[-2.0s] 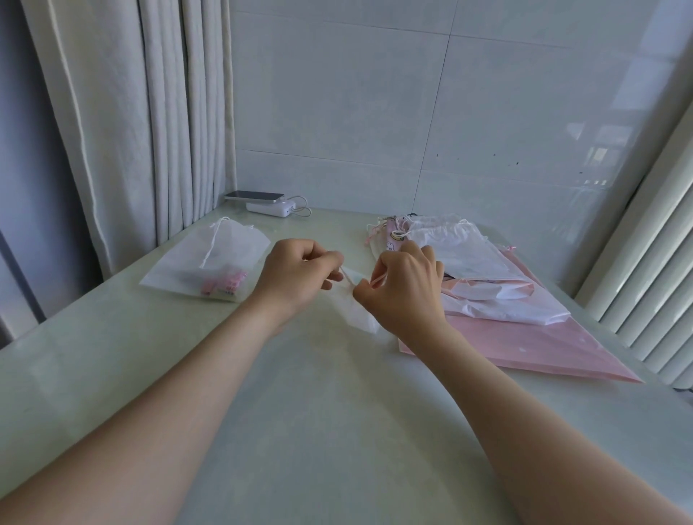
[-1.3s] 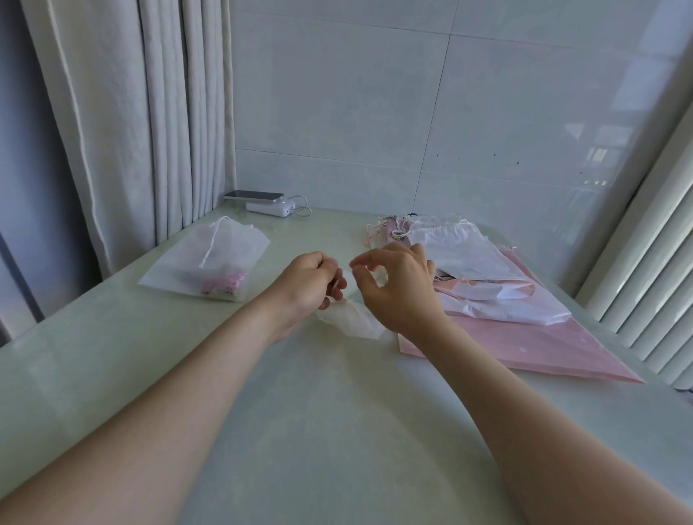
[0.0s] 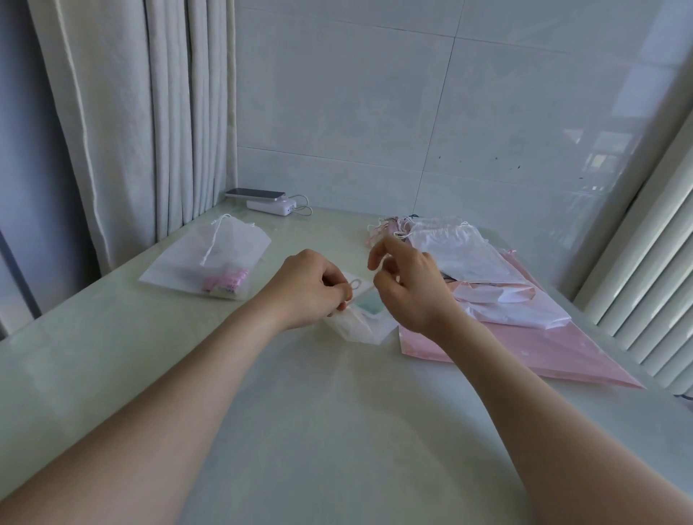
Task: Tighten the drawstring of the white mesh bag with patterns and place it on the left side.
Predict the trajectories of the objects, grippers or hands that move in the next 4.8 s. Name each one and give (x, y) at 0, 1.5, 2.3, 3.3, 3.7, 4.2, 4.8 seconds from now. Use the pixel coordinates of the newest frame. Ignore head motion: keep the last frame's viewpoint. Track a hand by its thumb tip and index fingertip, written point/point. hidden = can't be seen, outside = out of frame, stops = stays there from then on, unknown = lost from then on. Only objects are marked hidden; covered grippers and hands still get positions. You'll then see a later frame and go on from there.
white mesh drawstring bag with yellow-grey pattern: (363, 317) (360, 312) (359, 298) (371, 298) (371, 299) (364, 294) (362, 292)
left hand: (346, 287)/(347, 303) (358, 279)/(354, 294) (349, 270)/(341, 257) (365, 268)/(365, 259) (349, 259)/(344, 287) (339, 255)/(323, 269) (326, 260)/(304, 262)
right hand: (388, 275)/(377, 271) (352, 288)/(349, 283) (366, 272)/(357, 276) (366, 274)/(362, 276) (362, 266)/(360, 269) (363, 268)/(361, 269) (375, 269)/(368, 271)

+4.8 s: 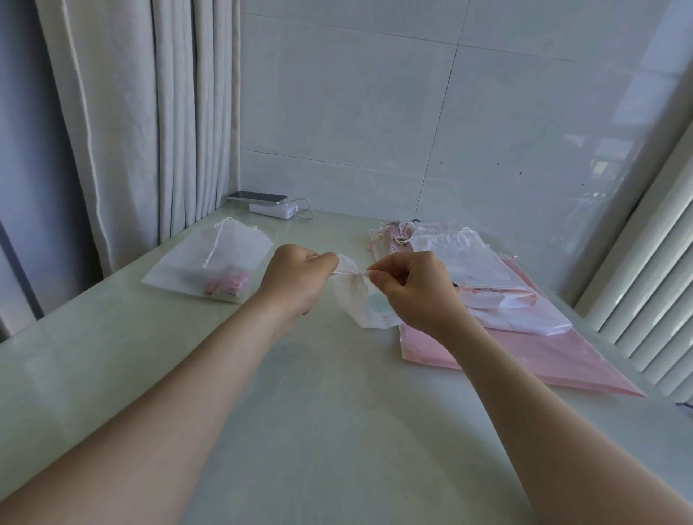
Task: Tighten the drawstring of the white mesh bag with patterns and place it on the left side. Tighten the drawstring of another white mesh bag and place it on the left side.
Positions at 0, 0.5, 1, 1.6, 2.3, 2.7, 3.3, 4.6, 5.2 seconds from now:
white mesh drawstring bag with yellow-grey pattern: (363, 297) (365, 296) (371, 278) (350, 248) (235, 240) (223, 250) (221, 255) (209, 271) (209, 271)
plain white mesh drawstring bag: hidden hidden hidden hidden hidden hidden hidden (413, 305) (396, 260)
left hand: (327, 264)/(306, 266) (335, 275)/(307, 263) (324, 253)/(324, 254) (304, 213)/(306, 223) (197, 241)/(210, 220) (223, 262)/(214, 264) (229, 282)/(235, 261) (418, 334)/(409, 298) (364, 299)/(360, 302)
right hand: (376, 274)/(370, 276) (386, 269)/(382, 274) (398, 254)/(390, 260) (386, 247)/(401, 216) (272, 265)/(259, 236) (276, 288)/(260, 240) (279, 287)/(262, 253) (445, 294)/(443, 298) (437, 304)/(427, 288)

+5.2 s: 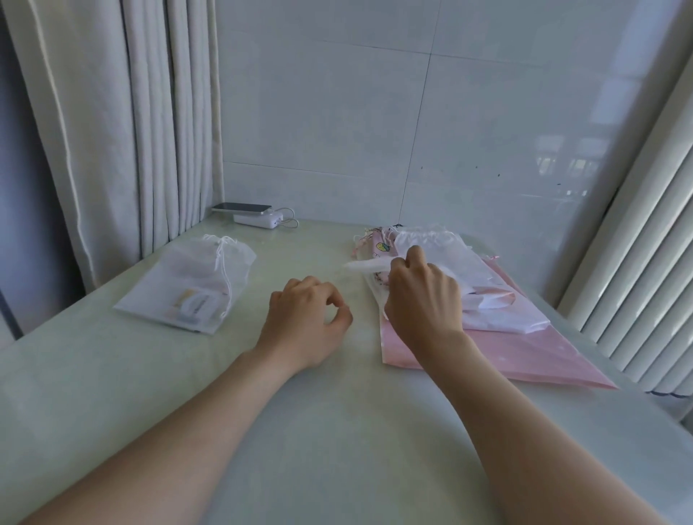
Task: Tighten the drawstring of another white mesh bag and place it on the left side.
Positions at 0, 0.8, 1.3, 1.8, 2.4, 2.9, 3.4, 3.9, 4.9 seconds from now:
plain white mesh drawstring bag: (375, 266) (332, 275) (344, 292) (332, 290) (325, 279) (326, 275) (324, 284) (324, 286) (309, 294)
left hand: (345, 306)/(341, 309) (316, 263)/(307, 257) (326, 294)/(335, 235) (317, 284)/(316, 265) (285, 267)/(268, 268) (271, 261)/(272, 279) (272, 259)/(275, 272) (247, 281)/(259, 266) (247, 267)/(251, 253)
right hand: (416, 307)/(405, 292) (379, 304)/(359, 290) (336, 291)/(345, 269) (363, 285)/(360, 276) (383, 281)/(369, 281) (400, 266)/(381, 269) (409, 274)/(394, 259) (371, 274)/(385, 286) (386, 302)/(397, 303)

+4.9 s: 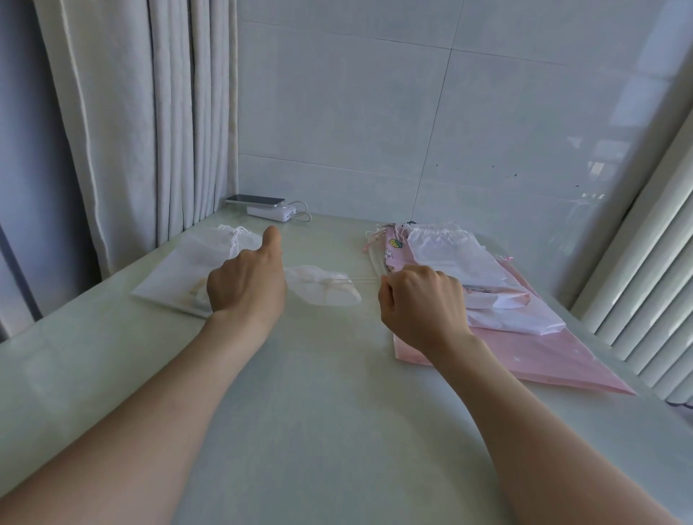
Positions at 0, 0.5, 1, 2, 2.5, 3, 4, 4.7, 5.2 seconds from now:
plain white mesh drawstring bag: (323, 287) (333, 289) (337, 286) (339, 317) (345, 314) (347, 313) (355, 302) (362, 321) (353, 316)
left hand: (262, 257)/(267, 244) (295, 280)/(321, 254) (308, 266)/(321, 248) (319, 272)/(320, 300) (318, 255)/(334, 281) (336, 280)/(347, 306) (335, 268)/(345, 282) (369, 293)/(370, 318) (355, 280)/(360, 303)
right hand: (399, 298)/(412, 299) (387, 298)/(401, 300) (390, 275)/(385, 278) (358, 300)/(355, 318) (367, 303)/(348, 302) (350, 283)/(352, 277) (399, 271)/(383, 263) (393, 267)/(371, 246) (368, 272)/(363, 243)

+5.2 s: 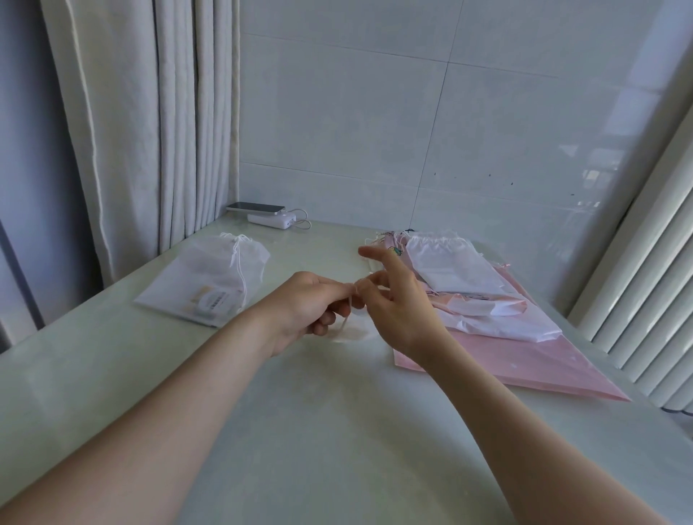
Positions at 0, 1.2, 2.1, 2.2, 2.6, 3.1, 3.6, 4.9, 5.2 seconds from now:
plain white mesh drawstring bag: (353, 324) (347, 296) (360, 310) (355, 310) (347, 299) (347, 293) (345, 291) (357, 305) (361, 314)
left hand: (355, 288)/(360, 311) (325, 300)/(336, 289) (350, 260)/(355, 306) (351, 264)/(355, 304) (342, 277)/(347, 300) (330, 287)/(336, 306) (334, 291)/(333, 301) (341, 286)/(334, 294) (356, 286)/(350, 296)
right hand: (368, 280)/(363, 251) (367, 283)/(356, 293) (362, 274)/(348, 286) (361, 276)/(349, 293) (369, 287)/(361, 289) (373, 288)/(360, 296) (368, 291)/(360, 296) (382, 289)/(387, 298) (380, 298)/(388, 297)

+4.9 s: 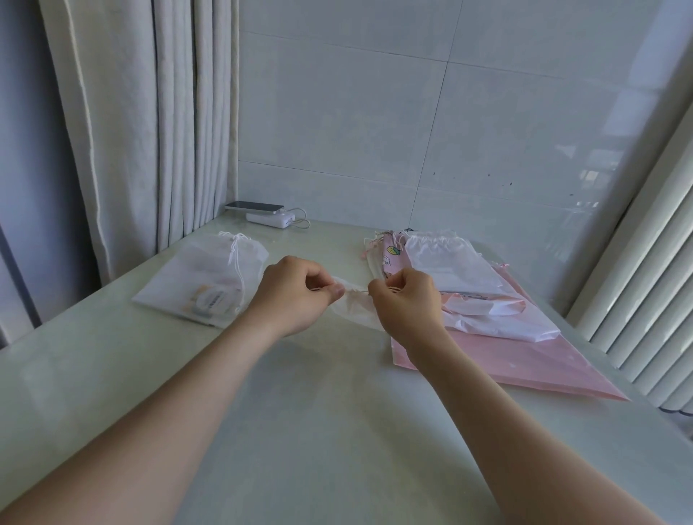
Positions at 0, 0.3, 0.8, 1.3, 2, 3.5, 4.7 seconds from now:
plain white mesh drawstring bag: (356, 304) (360, 313) (356, 319) (355, 319) (353, 320) (361, 336) (351, 323)
left hand: (340, 284)/(333, 293) (355, 285)/(349, 295) (342, 275)/(343, 285) (345, 273)/(353, 288) (352, 277)/(349, 287) (356, 306)/(358, 317) (348, 293)/(347, 310)
right hand: (381, 288)/(386, 297) (378, 297)/(386, 296) (371, 301)/(375, 301) (353, 278)/(340, 284) (366, 279)/(365, 289) (378, 256)/(374, 282) (360, 293)/(357, 302)

